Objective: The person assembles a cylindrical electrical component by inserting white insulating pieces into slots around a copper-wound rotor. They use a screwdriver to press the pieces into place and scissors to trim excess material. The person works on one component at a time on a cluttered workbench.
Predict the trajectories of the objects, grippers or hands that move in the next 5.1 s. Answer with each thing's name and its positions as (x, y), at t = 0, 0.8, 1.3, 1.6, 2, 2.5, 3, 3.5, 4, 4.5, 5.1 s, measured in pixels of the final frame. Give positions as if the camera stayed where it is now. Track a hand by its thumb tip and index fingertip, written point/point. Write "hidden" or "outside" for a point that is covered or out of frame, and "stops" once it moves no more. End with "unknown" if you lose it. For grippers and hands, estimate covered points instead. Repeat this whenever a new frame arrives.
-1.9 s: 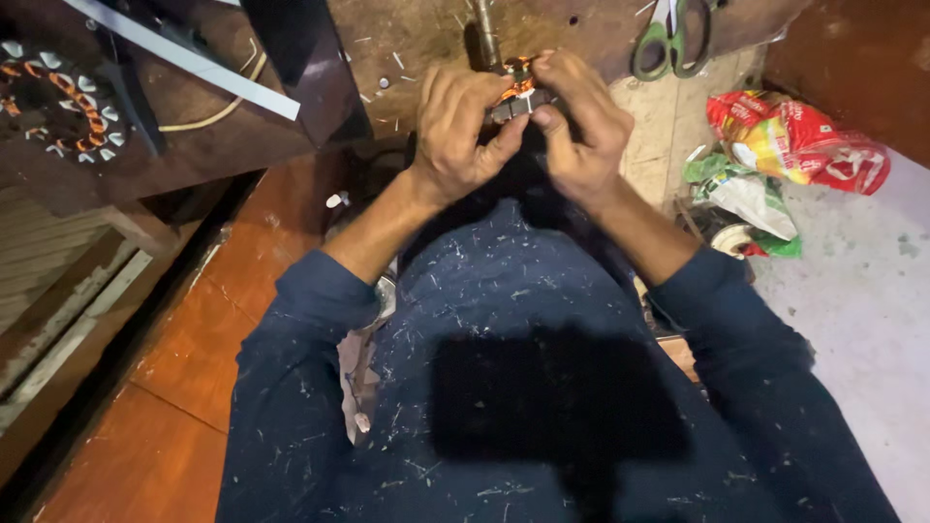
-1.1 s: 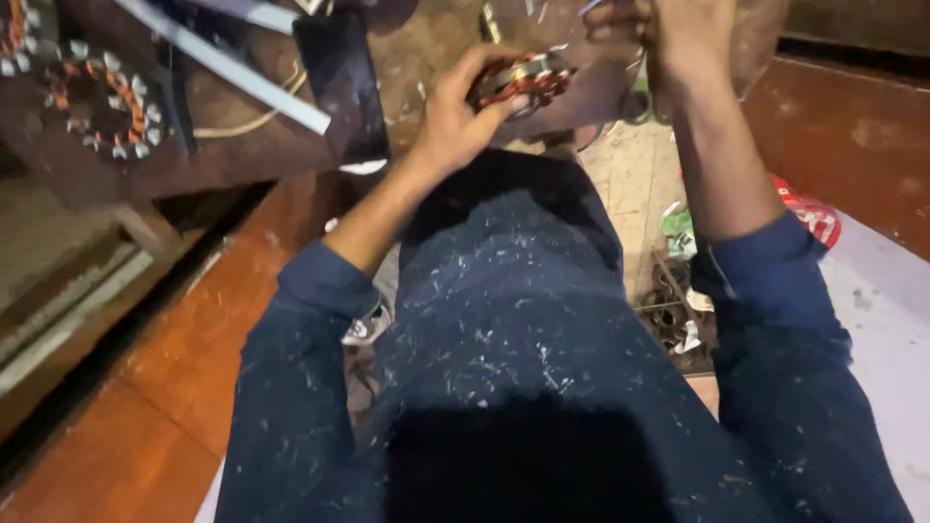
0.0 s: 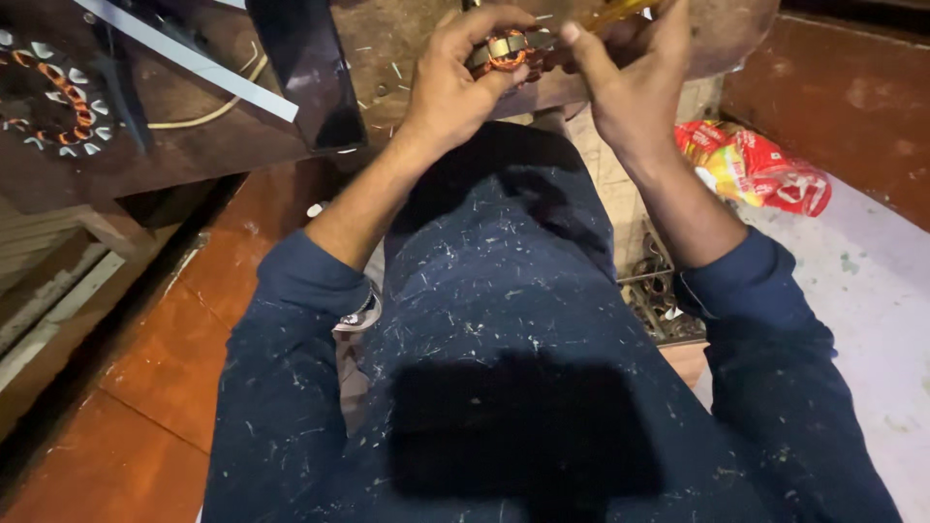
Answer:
copper-wound rotor with shaft: (511, 51) (471, 86) (564, 163) (655, 228) (694, 291) (672, 268) (459, 141) (450, 82) (393, 114) stops
yellow-handled screwdriver: (607, 16) (606, 4) (785, 173) (912, 270) outside (775, 379) outside outside hidden hidden hidden
green-handled scissors: (660, 44) (660, 44) (660, 44) (660, 44) (660, 44) (660, 44) (660, 44) (660, 44) (634, 23) (616, 70) (584, 112)
white insulating paper strip: hidden hidden hidden outside outside outside outside outside (520, 171) (528, 142) (581, 127)
left hand: (518, 70)/(524, 22) (468, 101)/(459, 54) (567, 166)/(574, 116) (630, 212)/(658, 160) (657, 246)/(698, 218) (623, 231)/(665, 215) (468, 143)/(459, 105) (455, 88)/(436, 40) (533, 76)/(537, 48) (522, 69)/(519, 47) (552, 48)/(547, 36)
right hand: (574, 31)/outside outside (684, 149)/(746, 131) (780, 217)/(878, 223) (795, 238)/(892, 221) (691, 273)/(802, 309) outside outside (619, 63)/(637, 9) (607, 113)/(641, 59) (574, 140)/(597, 84)

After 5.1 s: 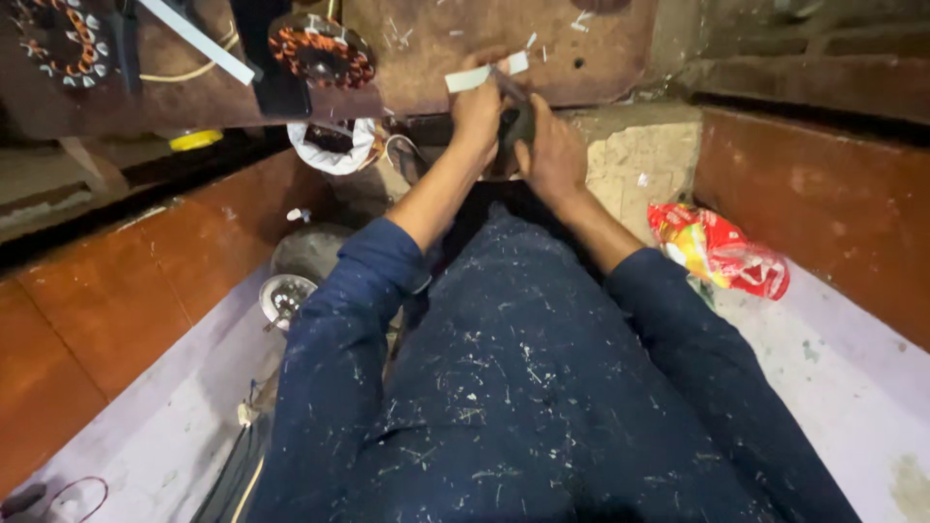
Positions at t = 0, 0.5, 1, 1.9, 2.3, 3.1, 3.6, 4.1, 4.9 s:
green-handled scissors: (514, 99) (528, 117) (525, 112) (519, 119) (518, 117) (521, 116) (548, 91) (576, 25) (576, 25)
white insulating paper strip: (487, 73) (488, 59) (477, 57) (483, 56) (487, 54) (492, 61) (489, 71) (477, 130) (329, 74)
left hand: (505, 61)/(502, 52) (513, 54)/(509, 37) (503, 51)/(505, 35) (496, 58)/(497, 43) (496, 59)/(497, 43) (502, 62)/(501, 44) (503, 59)/(505, 39) (494, 91)/(493, 69) (459, 93)/(444, 53)
right hand: (520, 149)/(540, 95) (518, 174)/(530, 107) (511, 172)/(524, 106) (499, 173)/(517, 104) (498, 173)/(515, 103) (500, 172)/(519, 102) (529, 143)/(556, 72) (534, 77)/(524, 64) (479, 100)/(469, 77)

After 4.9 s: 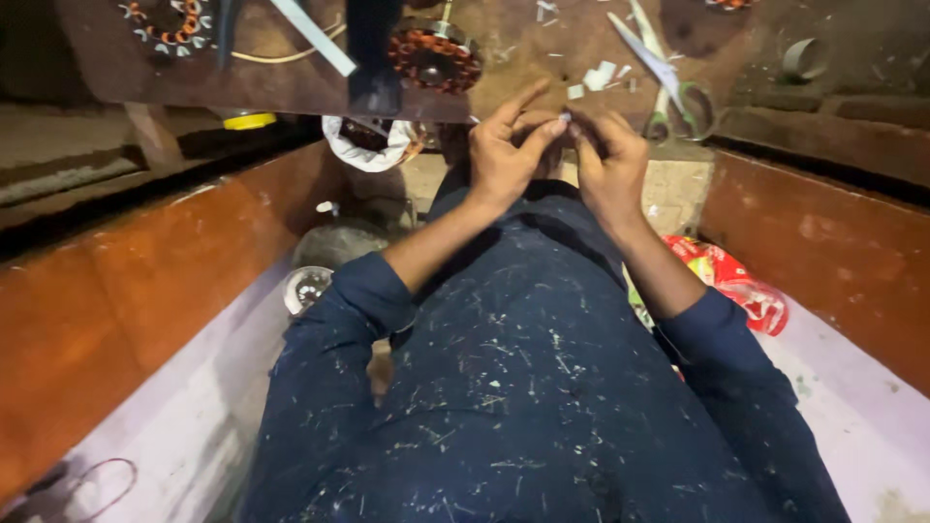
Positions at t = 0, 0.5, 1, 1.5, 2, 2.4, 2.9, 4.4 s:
copper-wound rotor with shaft: (434, 60) (493, 63) (486, 50) (489, 52) (495, 59) (488, 55) (497, 52) (492, 72)
white insulating paper strip: (565, 119) (531, 71) (510, 45) (489, 35) hidden hidden hidden hidden
left hand: (557, 124)/(547, 87) (481, 56)/(470, 11) (491, 59)/(487, 22) (492, 56)/(483, 28) (497, 64)/(484, 39) (498, 64)/(494, 37) (503, 65)/(508, 32) (495, 81)/(494, 42)
right hand: (575, 133)/(569, 112) (546, 81)/(546, 68) (528, 53)/(521, 41) (514, 50)/(500, 36) (511, 50)/(501, 28) (522, 50)/(509, 39) (527, 59)/(522, 34) (521, 80)/(526, 45)

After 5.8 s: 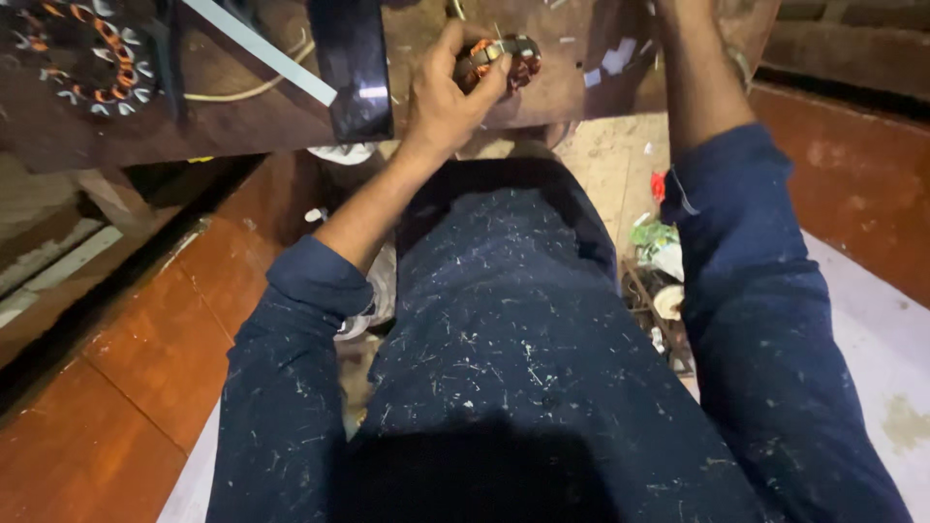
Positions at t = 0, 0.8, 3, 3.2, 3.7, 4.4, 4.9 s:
copper-wound rotor with shaft: (498, 62) (480, 52) (509, 49) (513, 44) (517, 56) (475, 108) (475, 108)
small white insulating piece: hidden hidden (597, 69) (597, 69) (590, 96) (620, 94) (621, 82)
small white insulating piece: hidden hidden (620, 54) (619, 65) (617, 91) (632, 84) (644, 79)
left hand: (505, 61)/(489, 40) (501, 63)/(493, 29) (504, 68)/(505, 23) (500, 69)/(501, 24) (499, 69)/(483, 7) (595, 79)/(596, 66) (605, 75)/(609, 62)
right hand: outside (540, 18)/outside unknown

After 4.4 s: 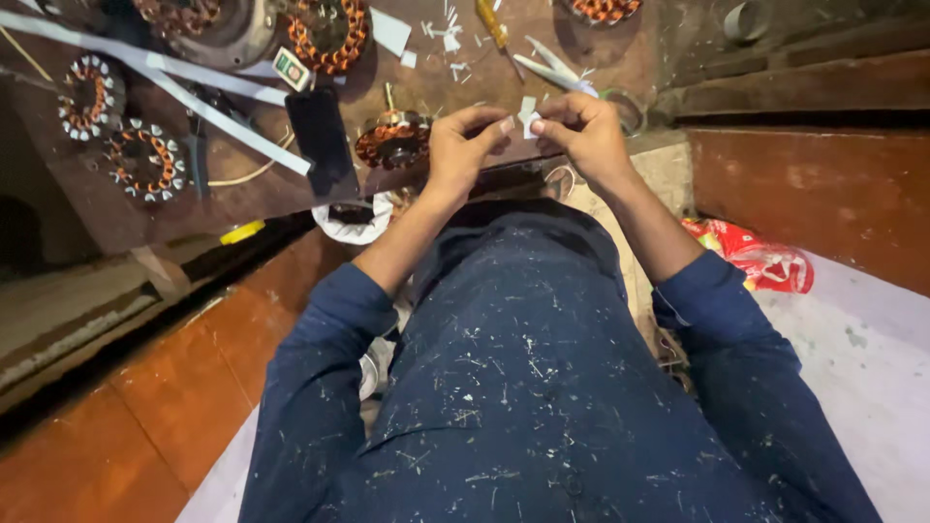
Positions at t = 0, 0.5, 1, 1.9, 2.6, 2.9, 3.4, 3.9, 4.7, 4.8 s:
copper-wound rotor with shaft: (395, 139) (395, 139) (395, 139) (395, 139) (395, 139) (395, 139) (408, 124) (390, 108) (386, 120) (388, 121)
small white insulating piece: (529, 131) (520, 119) (532, 119) (536, 121) (517, 154) (521, 124) (487, 111) (438, 116) (411, 112) hidden
small white insulating piece: (533, 121) (541, 115) (535, 109) (523, 97) hidden hidden hidden hidden hidden hidden
left hand: (510, 124)/(512, 116) (513, 118)/(517, 110) (526, 124)/(531, 113) (524, 122)/(529, 115) (509, 147)/(510, 142) (459, 150)/(436, 128) (434, 136)/(425, 107) (441, 130)/(435, 113) (445, 122)/(444, 124) (446, 122)/(445, 125)
right hand: (537, 124)/(538, 114) (547, 112)/(545, 102) (540, 117)/(540, 109) (550, 123)/(541, 115) (527, 155)/(517, 134) (529, 131)/(532, 123) (507, 116)/(504, 106) (467, 118)/(456, 113) (452, 109)/(434, 112) (455, 109)/(437, 113)

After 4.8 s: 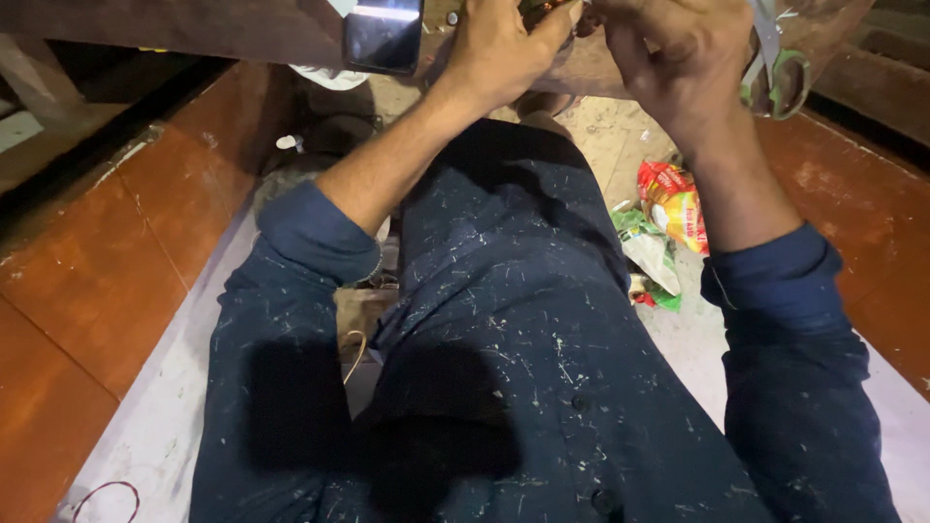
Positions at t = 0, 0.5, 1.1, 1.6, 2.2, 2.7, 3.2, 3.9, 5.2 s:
copper-wound rotor with shaft: (557, 12) (572, 15) outside (616, 36) (632, 5) (626, 41) (631, 39) (635, 18) (637, 53)
small white insulating piece: hidden hidden hidden hidden (603, 21) (600, 67) hidden hidden hidden
left hand: (574, 8)/(565, 9) (577, 14)/outside (582, 25)/outside (589, 77)/(582, 23) (592, 24)/outside (590, 79)/(589, 28) (592, 88)/(582, 22) (596, 26)/outside (599, 89)/outside
right hand: (626, 10)/(604, 10) (624, 8)/(607, 9) (625, 15)/outside (596, 69)/(618, 24) (605, 36)/(623, 21) (614, 73)/(624, 20) (603, 70)/(619, 15) (617, 22)/outside (609, 60)/(640, 14)

